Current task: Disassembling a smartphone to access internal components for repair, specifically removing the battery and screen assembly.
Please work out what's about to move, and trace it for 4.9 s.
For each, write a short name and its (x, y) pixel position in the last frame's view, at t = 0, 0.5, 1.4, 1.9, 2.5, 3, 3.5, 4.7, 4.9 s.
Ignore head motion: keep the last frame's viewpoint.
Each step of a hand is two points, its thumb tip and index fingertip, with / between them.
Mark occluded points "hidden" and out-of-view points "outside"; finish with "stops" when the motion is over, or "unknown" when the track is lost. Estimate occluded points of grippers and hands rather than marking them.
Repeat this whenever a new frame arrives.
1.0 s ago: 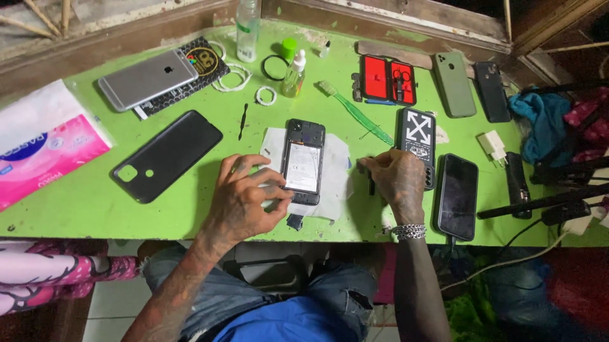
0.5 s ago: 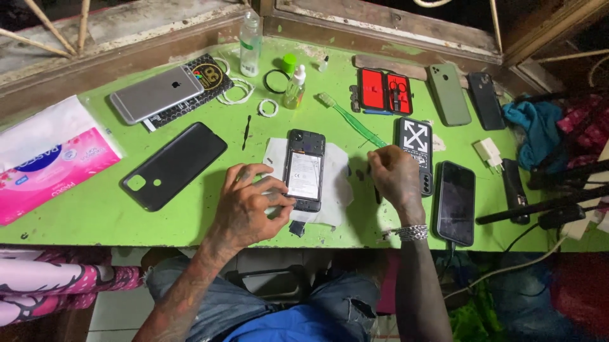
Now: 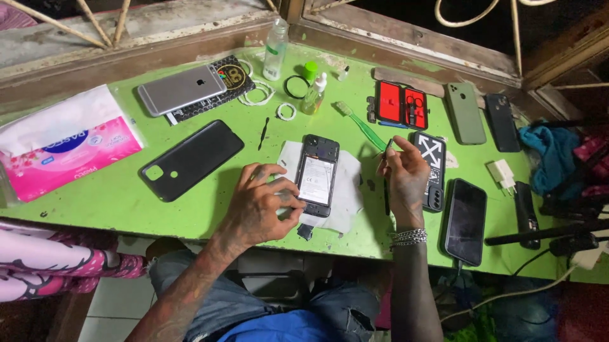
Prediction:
small thin dark pry tool: (388, 150) (351, 155) (374, 145) (353, 188) (320, 207) stops
right hand: (390, 151)/(396, 138) (360, 164)/(353, 160) (373, 140)/(372, 138) (360, 184)/(365, 177) (329, 204)/(338, 200) stops

